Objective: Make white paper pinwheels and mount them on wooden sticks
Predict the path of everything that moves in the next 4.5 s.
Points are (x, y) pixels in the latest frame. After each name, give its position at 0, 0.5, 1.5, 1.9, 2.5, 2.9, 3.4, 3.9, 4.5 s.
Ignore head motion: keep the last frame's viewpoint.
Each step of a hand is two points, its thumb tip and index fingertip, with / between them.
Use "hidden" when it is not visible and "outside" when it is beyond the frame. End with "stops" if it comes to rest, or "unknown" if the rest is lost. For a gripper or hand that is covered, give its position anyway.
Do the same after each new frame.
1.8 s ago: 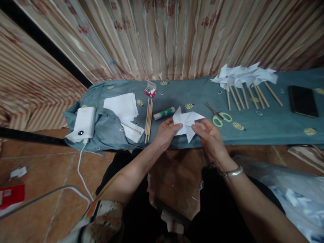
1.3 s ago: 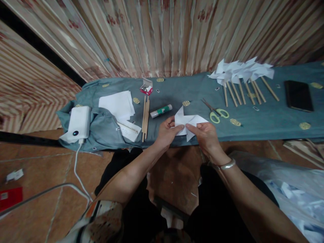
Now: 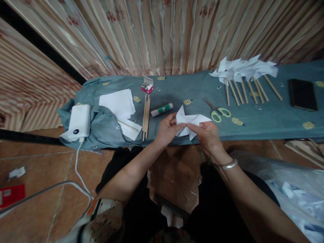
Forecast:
white paper pinwheel: (188, 122) (188, 123) (187, 123) (188, 123) (187, 120) (175, 113) (153, 98) (128, 93) (131, 96)
left hand: (188, 125)/(183, 115) (187, 126)/(183, 114) (189, 125)/(183, 116) (189, 126)/(183, 116) (188, 122)/(182, 113) (177, 113)/(172, 106) (152, 100)/(148, 95) (127, 94)/(123, 89) (131, 96)/(128, 91)
right hand: (185, 124)/(187, 123) (185, 125)/(187, 125) (186, 126)/(188, 121) (185, 126)/(187, 122) (193, 121)/(194, 117) (196, 113)/(195, 113) (168, 102)/(167, 104) (142, 91)/(142, 93) (149, 86)/(149, 89)

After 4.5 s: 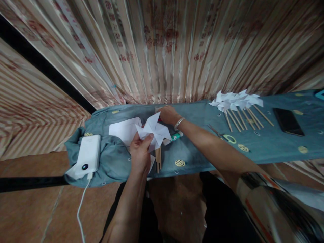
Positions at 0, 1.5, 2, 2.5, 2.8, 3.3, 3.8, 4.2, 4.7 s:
white paper pinwheel: (153, 132) (174, 138) (187, 140) (188, 142) (188, 142) (190, 142) stops
left hand: (155, 134)/(148, 126) (176, 140)/(168, 131) (189, 141)/(180, 133) (190, 143)/(181, 134) (190, 143)/(181, 135) (193, 144)/(183, 135) (196, 146)/(185, 136) stops
right hand: (160, 115)/(160, 118) (200, 145)/(195, 145) (200, 145)/(196, 145) (199, 145)/(195, 145) (200, 145)/(195, 145) (199, 149)/(199, 148) (196, 149)/(195, 148) stops

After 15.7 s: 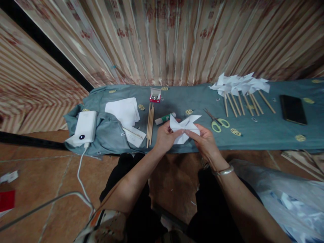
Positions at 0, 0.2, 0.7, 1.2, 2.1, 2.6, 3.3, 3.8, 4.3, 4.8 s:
white paper pinwheel: (184, 128) (184, 128) (184, 132) (182, 130) (182, 129) (181, 127) (186, 131) (189, 136) (193, 130) (193, 127)
left hand: (187, 130)/(181, 123) (187, 131)/(181, 123) (186, 135)/(181, 126) (184, 135)/(179, 126) (184, 134)/(180, 124) (184, 131)/(180, 122) (189, 135)/(184, 126) (192, 140)/(188, 129) (197, 134)/(190, 124) (197, 130)/(189, 121)
right hand: (185, 131)/(186, 127) (185, 131)/(185, 127) (184, 132)/(184, 128) (180, 133)/(182, 127) (181, 131)/(183, 126) (180, 128)/(182, 124) (185, 134)/(186, 128) (189, 138)/(189, 134) (194, 132)/(193, 128) (194, 128)/(193, 125)

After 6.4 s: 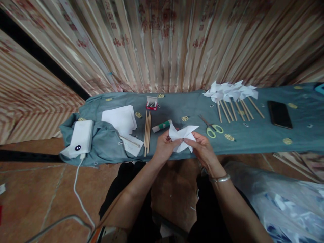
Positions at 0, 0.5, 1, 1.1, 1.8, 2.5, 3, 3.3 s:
white paper pinwheel: (183, 137) (190, 136) (195, 137) (196, 136) (195, 134) (196, 133) (193, 133) (193, 133)
left hand: (186, 141)/(179, 132) (194, 138)/(187, 131) (200, 139)/(192, 132) (200, 139)/(193, 132) (194, 143)/(188, 133) (190, 143)/(186, 135) (150, 124)/(152, 118) (149, 124)/(149, 119)
right hand: (183, 140)/(182, 134) (191, 138)/(190, 133) (197, 141)/(196, 135) (198, 140)/(197, 135) (197, 136)/(197, 131) (197, 134)/(197, 130) (195, 134)/(195, 130) (194, 134)/(194, 129)

